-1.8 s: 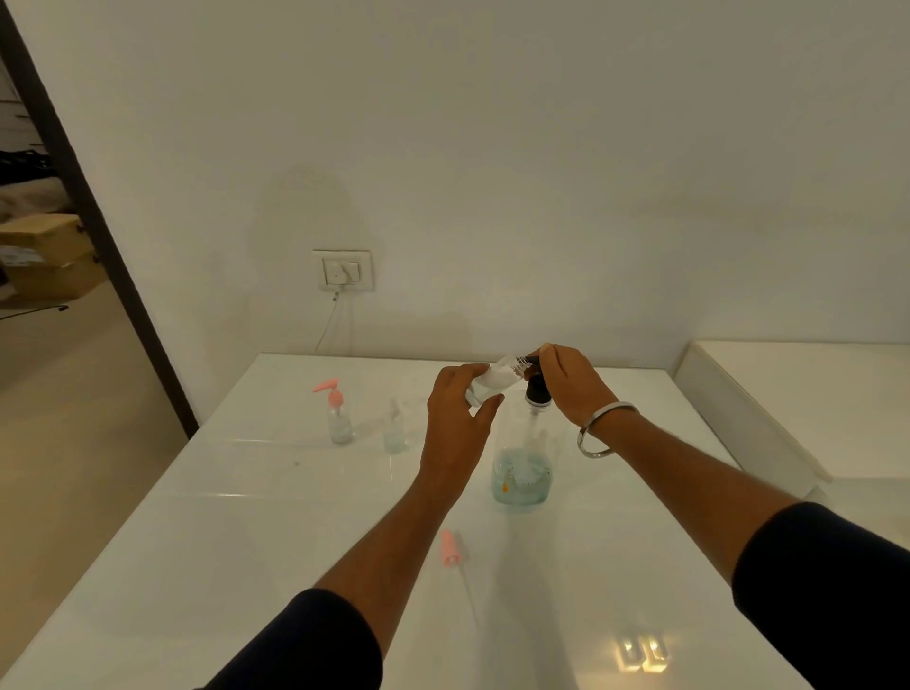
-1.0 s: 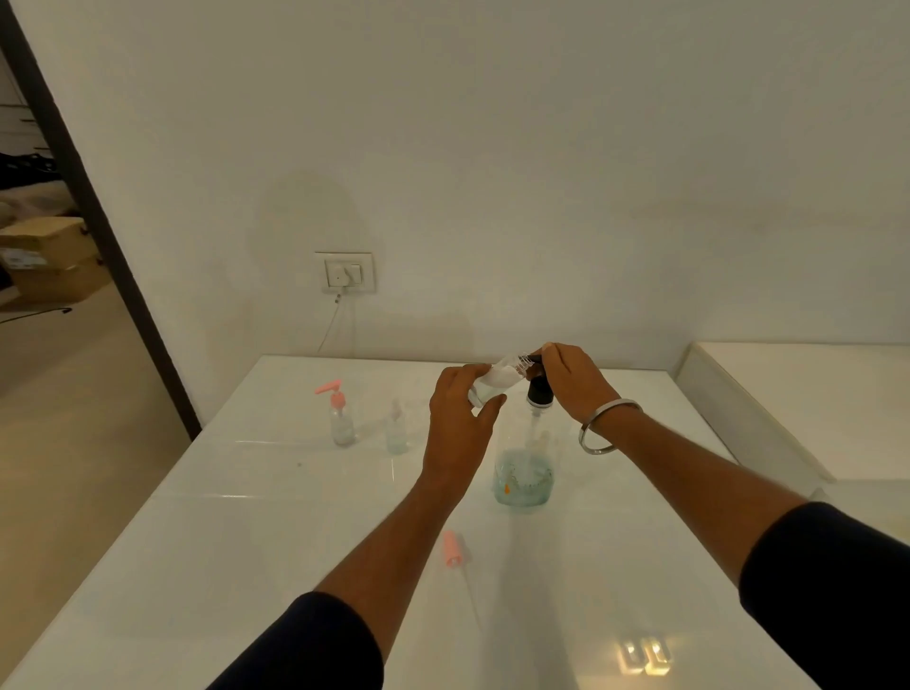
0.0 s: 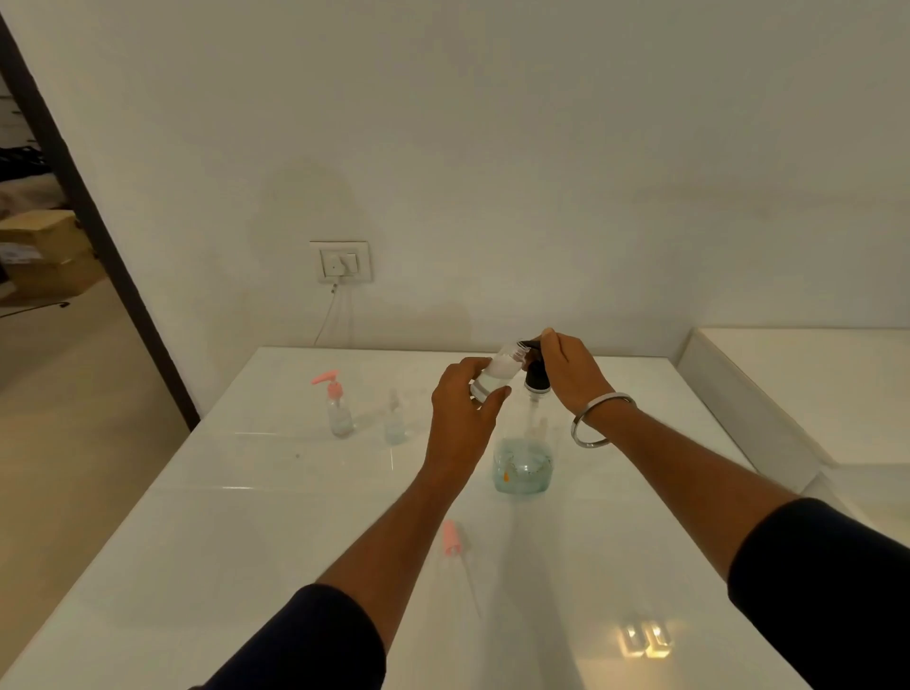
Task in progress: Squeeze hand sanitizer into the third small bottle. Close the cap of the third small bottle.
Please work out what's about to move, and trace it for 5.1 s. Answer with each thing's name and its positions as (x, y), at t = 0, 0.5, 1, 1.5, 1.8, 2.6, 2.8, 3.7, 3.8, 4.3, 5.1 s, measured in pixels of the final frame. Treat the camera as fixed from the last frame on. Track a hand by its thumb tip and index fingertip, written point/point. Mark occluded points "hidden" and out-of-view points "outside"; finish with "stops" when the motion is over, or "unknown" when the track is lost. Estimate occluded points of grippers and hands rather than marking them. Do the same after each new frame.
small clear plastic bottle: (498, 371) (497, 386) (484, 459) (429, 539) (413, 546) stops
pink spray cap with tube: (452, 539) (452, 539) (452, 539) (452, 539) (449, 535) (454, 440) (447, 430) (437, 446) (429, 458) (413, 507) (415, 504)
left hand: (508, 386)/(493, 365) (507, 402)/(491, 383) (501, 478)/(478, 454) (444, 554)/(423, 531) (428, 557)/(407, 536) (425, 547)/(404, 527) (424, 546)/(405, 526) (423, 543)/(405, 534) (422, 541)/(405, 534) (423, 543)/(407, 527) (423, 545)/(404, 525)
right hand: (547, 331)/(532, 361) (557, 357)/(542, 366) (574, 487)/(560, 463) (498, 549)/(485, 533) (445, 534)/(457, 525) (451, 444)/(455, 423) (442, 434)/(450, 412) (432, 451)/(440, 427) (424, 462)/(429, 437) (406, 514)/(404, 486) (401, 522)/(420, 489)

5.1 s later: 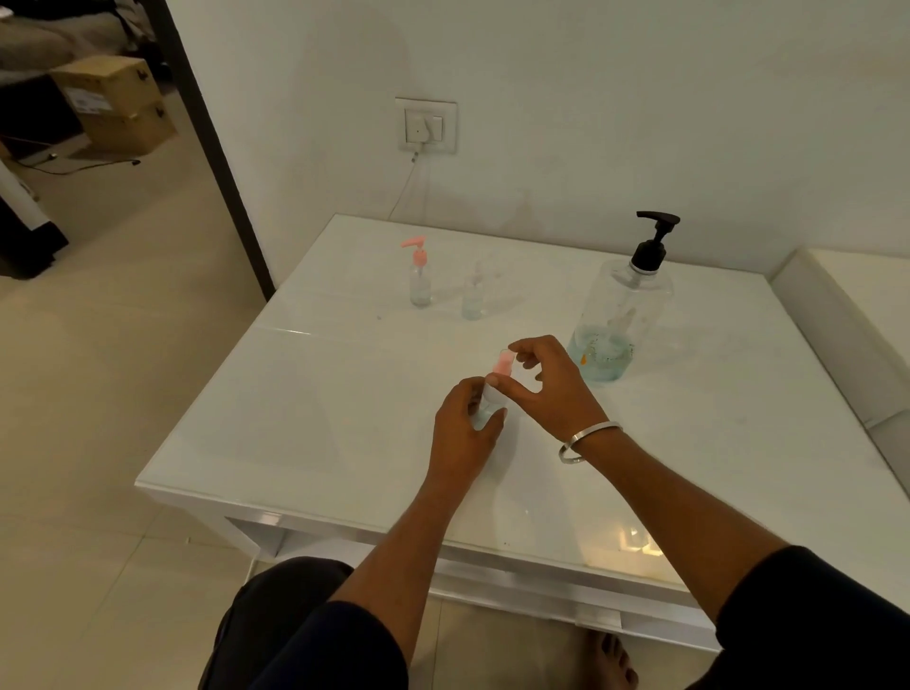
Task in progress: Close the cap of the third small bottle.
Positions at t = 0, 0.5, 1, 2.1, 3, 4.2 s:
small clear plastic bottle: (491, 400) (489, 403) (490, 403) (493, 402) (493, 400) (510, 355)
pink spray cap with tube: (502, 366) (500, 368) (501, 366) (507, 367) (502, 366) (520, 320)
left hand: (503, 404)/(485, 386) (502, 403)/(490, 389) (504, 404)/(488, 386) (504, 405)/(490, 387) (503, 403)/(492, 391) (514, 367)/(503, 342)
right hand: (492, 376)/(508, 353) (487, 378)/(513, 360) (482, 376)/(503, 358) (493, 372)/(512, 370) (492, 376)/(506, 369) (508, 352)/(517, 342)

